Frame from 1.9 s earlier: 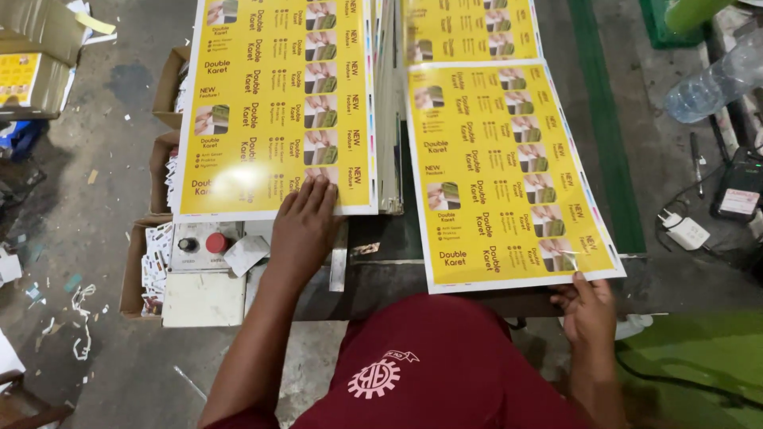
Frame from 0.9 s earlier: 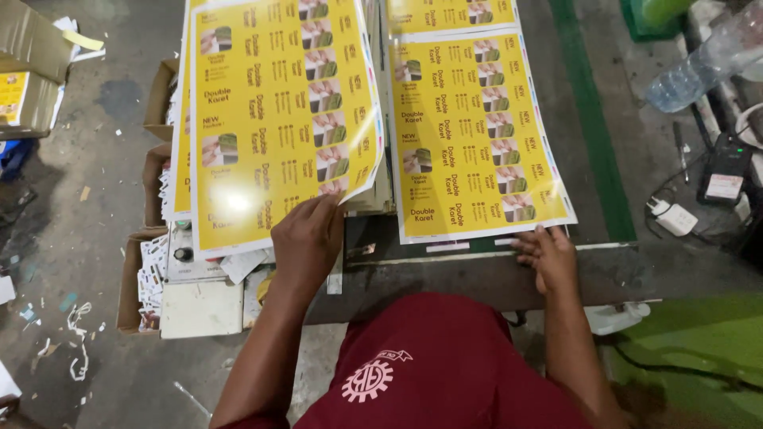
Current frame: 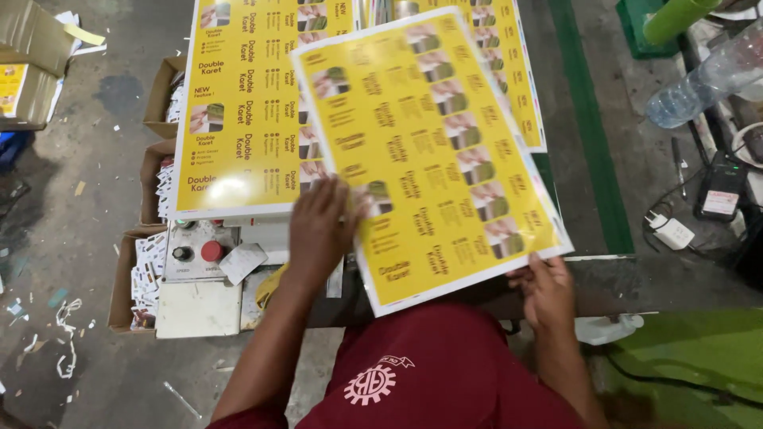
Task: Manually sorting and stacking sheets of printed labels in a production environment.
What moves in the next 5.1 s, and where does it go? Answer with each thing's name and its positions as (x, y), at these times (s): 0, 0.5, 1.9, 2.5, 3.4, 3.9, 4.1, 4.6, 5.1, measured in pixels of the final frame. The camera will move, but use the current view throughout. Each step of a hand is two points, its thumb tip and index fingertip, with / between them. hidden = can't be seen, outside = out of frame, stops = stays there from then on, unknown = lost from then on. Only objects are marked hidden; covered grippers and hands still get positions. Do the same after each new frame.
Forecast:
yellow printed label sheet: (423, 155) (504, 175) (453, 30) (453, 30) (453, 30) (453, 30) hidden hidden hidden
yellow printed label sheet: (253, 110) (253, 110) (370, 151) (472, 166) (481, 162) (472, 106) stops
yellow printed label sheet: hidden hidden (224, 100) (224, 100) (290, 121) (315, 141) (355, 150) (446, 157) (496, 178)
left hand: (359, 207)/(352, 189) (341, 213)/(328, 189) (464, 264)/(458, 246) (357, 219)/(328, 179) (346, 201)/(343, 197) (395, 236)/(394, 230) (452, 256)/(447, 248) (367, 203)/(359, 190) (347, 206)/(338, 191)
right hand: (534, 257)/(533, 251) (583, 281)/(583, 273) (476, 257)/(467, 247) (563, 265)/(561, 256) (552, 262)/(551, 256) (510, 250)/(510, 235) (471, 261)/(462, 253) (546, 260)/(542, 255) (574, 278)/(572, 274)

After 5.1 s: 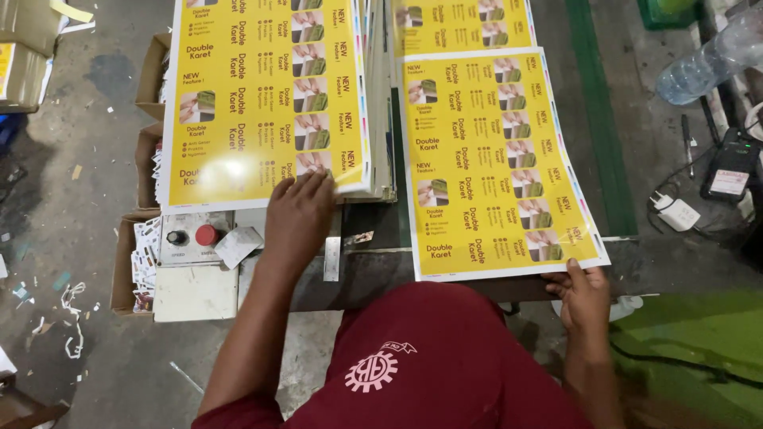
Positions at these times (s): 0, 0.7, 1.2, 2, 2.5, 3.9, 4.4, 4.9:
yellow printed label sheet: (495, 161) (478, 131) (461, 18) (461, 18) (461, 18) (461, 18) hidden hidden
yellow printed label sheet: (268, 93) (275, 106) (322, 138) (472, 147) (494, 162) (504, 34) stops
yellow printed label sheet: hidden hidden (263, 91) (263, 91) (263, 91) (363, 169) (522, 208) (558, 220)
yellow printed label sheet: hidden hidden hidden hidden hidden (211, 71) (211, 71) (286, 99)
left hand: (340, 193)/(331, 178) (344, 190)/(342, 187) (438, 242)/(435, 233) (359, 210)/(323, 168) (335, 192)/(329, 169) (453, 272)/(450, 247) (365, 208)/(320, 172) (339, 191)/(330, 170)
right hand: (574, 262)/(573, 257) (549, 225)/(549, 219) (474, 244)/(467, 229) (574, 254)/(573, 246) (575, 265)/(574, 258) (486, 244)/(474, 233) (562, 266)/(556, 256) (553, 261)/(550, 252)

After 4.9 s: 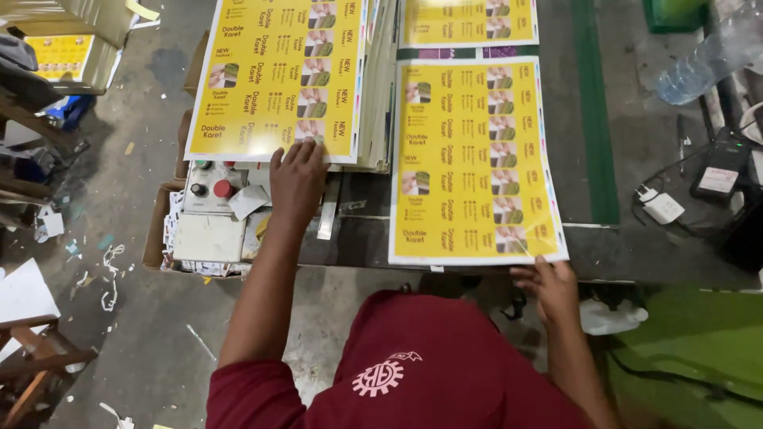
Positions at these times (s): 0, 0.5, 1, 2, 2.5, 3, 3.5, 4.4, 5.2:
yellow printed label sheet: (473, 161) outside outside outside outside outside outside hidden hidden
yellow printed label sheet: (280, 69) (273, 47) (269, 65) (453, 114) (451, 86) outside stops
yellow printed label sheet: hidden hidden (213, 26) (213, 26) (276, 43) (288, 53) (365, 101) (487, 140) (469, 88)
yellow printed label sheet: hidden hidden hidden hidden hidden (200, 45) (200, 45) (274, 37) (286, 41)
left hand: (330, 164)/(322, 144) (305, 143)/(304, 142) (400, 217)/(401, 201) (312, 154)/(310, 131) (300, 139)/(301, 130) (324, 157)/(330, 148) (419, 209)/(418, 185) (306, 136)/(305, 127) (328, 147)/(329, 141)
right hand: (542, 259)/(541, 251) (529, 221)/(536, 211) (412, 205)/(410, 218) (548, 252)/(553, 247) (531, 229)/(533, 225) (500, 212)/(509, 201) (445, 203)/(443, 192) (538, 247)/(537, 243) (513, 197)/(525, 191)

